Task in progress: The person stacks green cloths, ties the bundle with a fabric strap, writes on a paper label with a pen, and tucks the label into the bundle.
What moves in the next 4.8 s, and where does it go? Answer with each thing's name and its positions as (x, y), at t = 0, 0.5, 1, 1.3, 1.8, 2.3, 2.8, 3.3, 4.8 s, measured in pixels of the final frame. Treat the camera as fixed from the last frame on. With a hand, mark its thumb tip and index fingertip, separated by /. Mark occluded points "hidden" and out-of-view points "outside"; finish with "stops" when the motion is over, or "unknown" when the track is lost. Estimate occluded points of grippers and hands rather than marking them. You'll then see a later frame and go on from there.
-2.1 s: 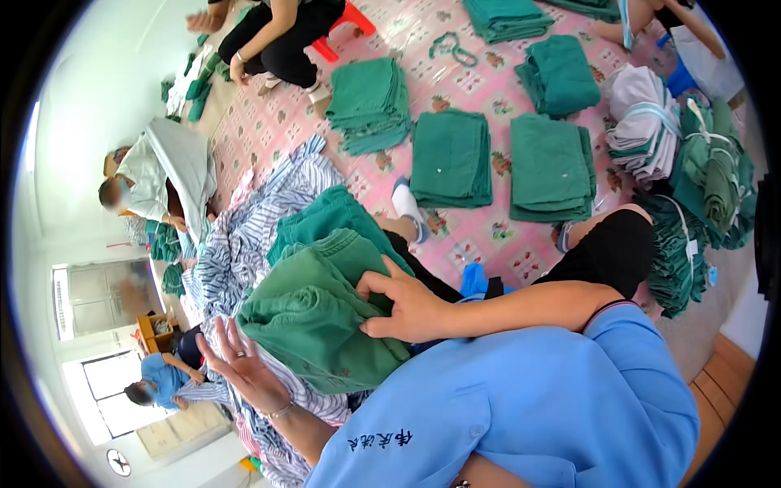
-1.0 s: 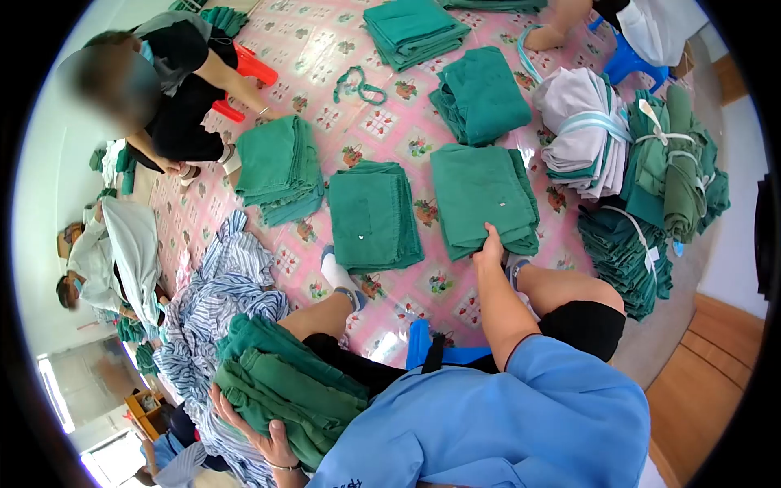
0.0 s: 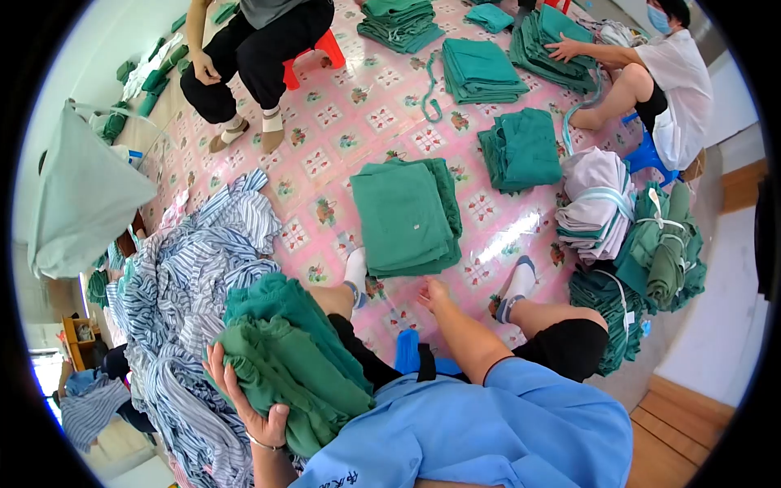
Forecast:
stack of folded green and teal garments with dark print: (290, 364) (295, 351) (296, 362) (310, 366) (319, 341) (279, 371) (286, 374) (294, 367) (364, 293)
stack of folded light green cloths: (400, 215) (403, 214) (466, 247) stops
stack of folded darker green cloths: (447, 210) (448, 204) (486, 202) (482, 196) stops
left hand: (285, 407)/(225, 360) (287, 391)/(219, 345) (289, 405)/(227, 357) (311, 416)/(253, 367) (257, 402)/(252, 371) (235, 411)/(217, 392) (249, 414)/(205, 405) (326, 439)/(260, 442) (359, 307)/(319, 293)
right hand: (425, 274)/(425, 280) (429, 251)/(434, 252) (520, 275)/(525, 279) (464, 273)/(465, 267) (371, 388)/(382, 317) (318, 432)/(316, 386) (335, 428)/(326, 396) (377, 385)/(368, 372) (411, 290)/(417, 270)

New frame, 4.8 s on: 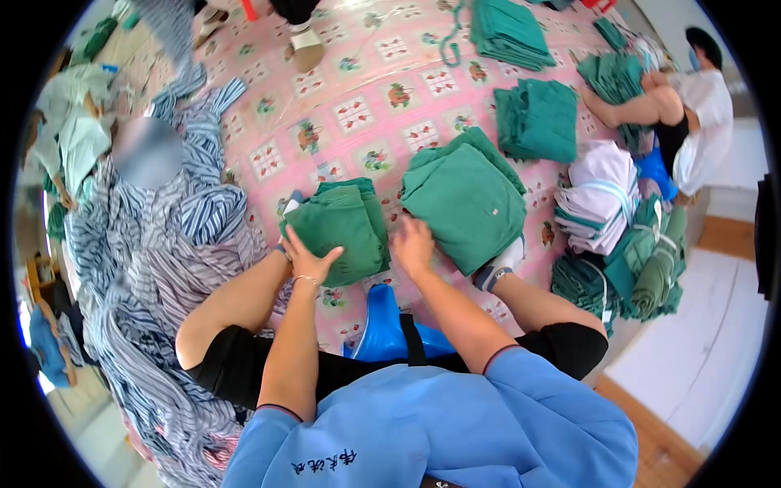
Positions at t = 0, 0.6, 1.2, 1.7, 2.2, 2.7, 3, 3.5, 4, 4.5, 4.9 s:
stack of folded light green cloths: (466, 203) (465, 183) (475, 166) (480, 168) (515, 173) (548, 176) (463, 190) (466, 178) (533, 185) (477, 194) (480, 196)
stack of folded darker green cloths: (488, 151) (488, 151) (442, 193) (441, 192) (439, 187) (440, 185) (393, 183) (393, 183) (446, 188) (411, 186) (411, 186)
left hand: (335, 249)/(288, 227) (430, 212)/(414, 204) (427, 197)/(404, 196) (450, 199)/(436, 201) (456, 203)/(433, 205) (454, 208)/(442, 213) (437, 212)/(415, 213) (443, 189)/(416, 187) (443, 201)/(433, 199) (445, 205)/(416, 209) (457, 205)/(425, 209)
right hand: (397, 237)/(407, 215) (462, 211)/(470, 200) (462, 199)/(478, 187) (469, 200)/(483, 190) (513, 194)/(525, 188) (547, 199)/(560, 192) (459, 230)/(470, 210) (453, 231)/(465, 206) (535, 195)/(537, 182) (490, 199)/(504, 182) (490, 197)/(503, 173)

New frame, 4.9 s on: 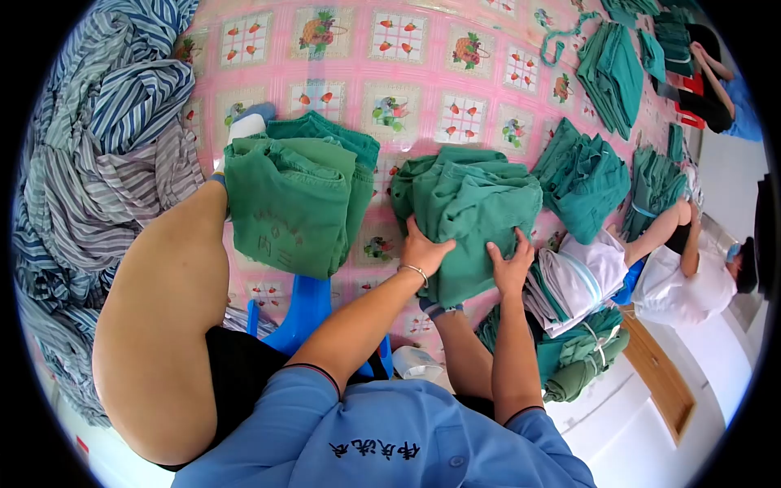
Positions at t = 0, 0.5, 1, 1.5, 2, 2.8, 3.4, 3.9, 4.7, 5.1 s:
stack of folded green and teal garments with dark print: (299, 195) (299, 195) (299, 195) (306, 187) (323, 177) (515, 314) (484, 262) (458, 237) (506, 311) (519, 347)
stack of folded light green cloths: (476, 226) (458, 232) (449, 177) stops
stack of folded darker green cloths: (412, 181) (407, 182) (385, 187) stops
left hand: (456, 243)/(413, 216) (424, 232)/(398, 211) (372, 128)/(350, 102) (293, 196)/(246, 178) (308, 202)/(313, 163) (536, 343)/(570, 315) (520, 292)/(539, 267) (512, 208)/(505, 184) (501, 360)/(511, 302) (531, 394)/(575, 373)
right hand: (492, 246)/(521, 230) (494, 233)/(505, 223) (464, 238)/(486, 226) (376, 186)/(357, 185) (444, 185)/(404, 163) (489, 332)/(497, 295) (457, 285)/(463, 260) (462, 279)/(459, 257) (490, 292)/(480, 273) (485, 298)/(474, 274)

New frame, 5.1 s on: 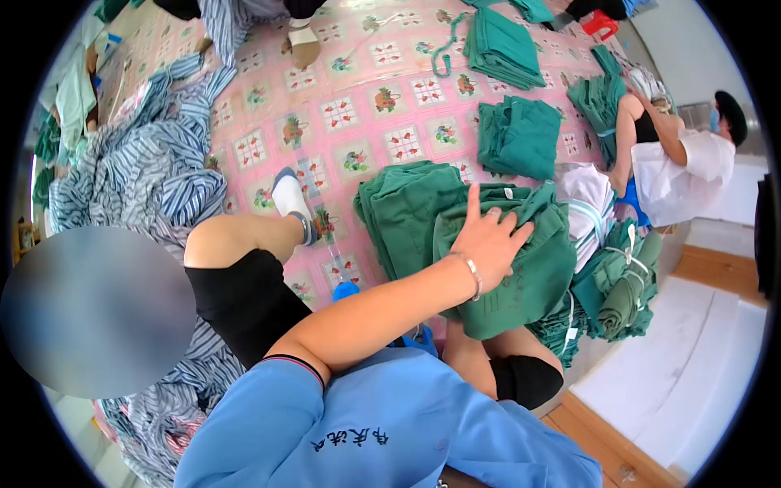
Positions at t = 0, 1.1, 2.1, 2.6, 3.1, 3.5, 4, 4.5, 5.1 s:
stack of folded green and teal garments with dark print: (503, 259) (427, 239) (468, 271) (436, 242) (442, 241) (445, 241) (450, 244) (449, 239) (449, 227)
left hand: (506, 264)/(527, 225) (383, 208)/(370, 214) (423, 207)/(450, 229) (380, 206)/(407, 218) (397, 213)/(400, 223) (396, 213)/(399, 223) (397, 215)/(402, 221) (396, 213)/(413, 219) (391, 212)/(412, 220)
right hand: (470, 247)/(454, 235) (470, 282)/(477, 252) (485, 298)/(509, 265) (407, 278)/(445, 238) (438, 251)/(461, 216) (446, 258)/(459, 220) (446, 260)/(478, 231) (435, 243)/(471, 207) (409, 239)/(446, 198)

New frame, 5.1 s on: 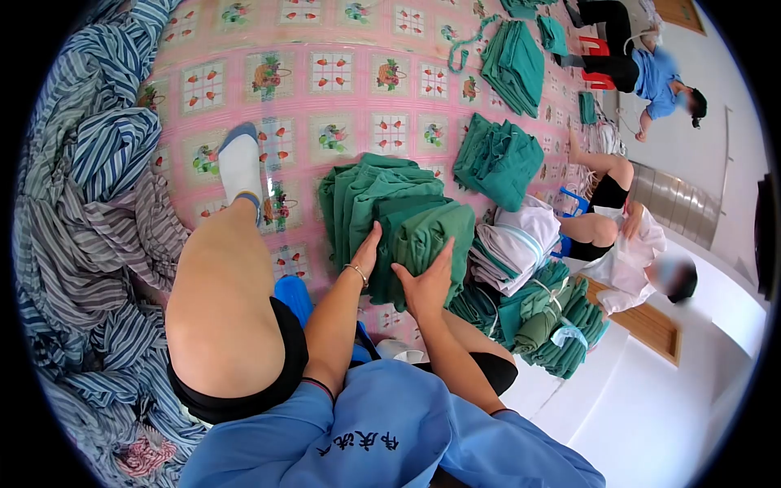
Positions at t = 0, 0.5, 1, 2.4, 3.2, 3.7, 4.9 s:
stack of folded green and teal garments with dark print: (425, 246) (419, 257) (410, 259) (400, 254) (409, 243) stops
left hand: (374, 222)/(386, 228) (369, 228)/(384, 235) (354, 233)/(345, 228) (322, 230)/(322, 225) (346, 209)/(328, 201) (421, 287)/(429, 262) (435, 318)/(457, 295)
right hand: (401, 268)/(456, 240) (400, 280)/(452, 255) (441, 257)/(441, 250) (425, 246)/(437, 229) (431, 242)/(444, 222) (481, 411)/(482, 406) (410, 413)/(407, 411)

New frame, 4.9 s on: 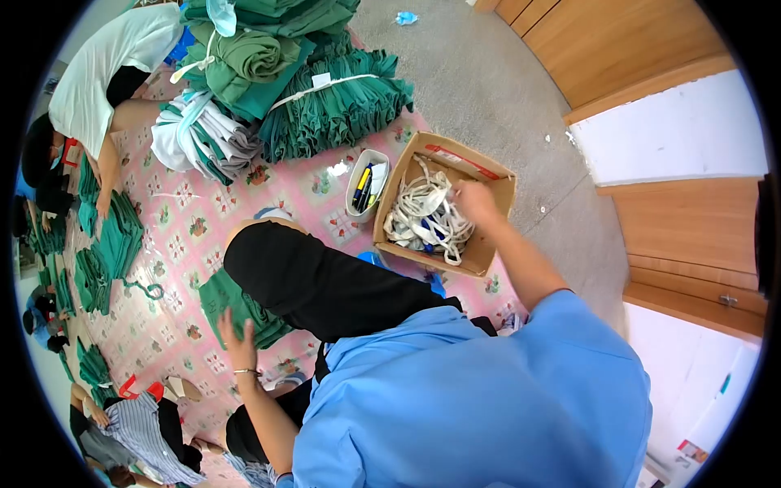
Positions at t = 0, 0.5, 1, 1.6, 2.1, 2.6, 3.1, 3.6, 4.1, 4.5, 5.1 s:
stack of folded green and teal garments with dark print: (238, 312) (238, 312) (238, 312) (238, 312) (238, 312) (255, 326) (211, 363) (235, 349) stops
stack of folded light green cloths: (236, 316) (236, 316) (236, 316) (236, 316) (236, 316) (242, 315) (200, 356) (216, 348) (209, 353) stops
stack of folded darker green cloths: (251, 335) (251, 335) (251, 335) (251, 335) (251, 335) (249, 329) (199, 362) (216, 351) (221, 361) stops
white fabric strap: (447, 203) (646, 147) (138, 300) (202, 301) (253, 297) (253, 297) (253, 297) (253, 297) (236, 234) (226, 302) (272, 285)
left hand: (250, 324)/(227, 308) (434, 383)/(253, 169) (176, 426)/(190, 418) (256, 438)/(260, 437) (277, 354)/(286, 349) (272, 349)/(281, 328) (236, 378)/(234, 354) (251, 372)/(248, 357) (283, 366)/(285, 367) (245, 388)/(252, 392) (276, 374)/(281, 376)

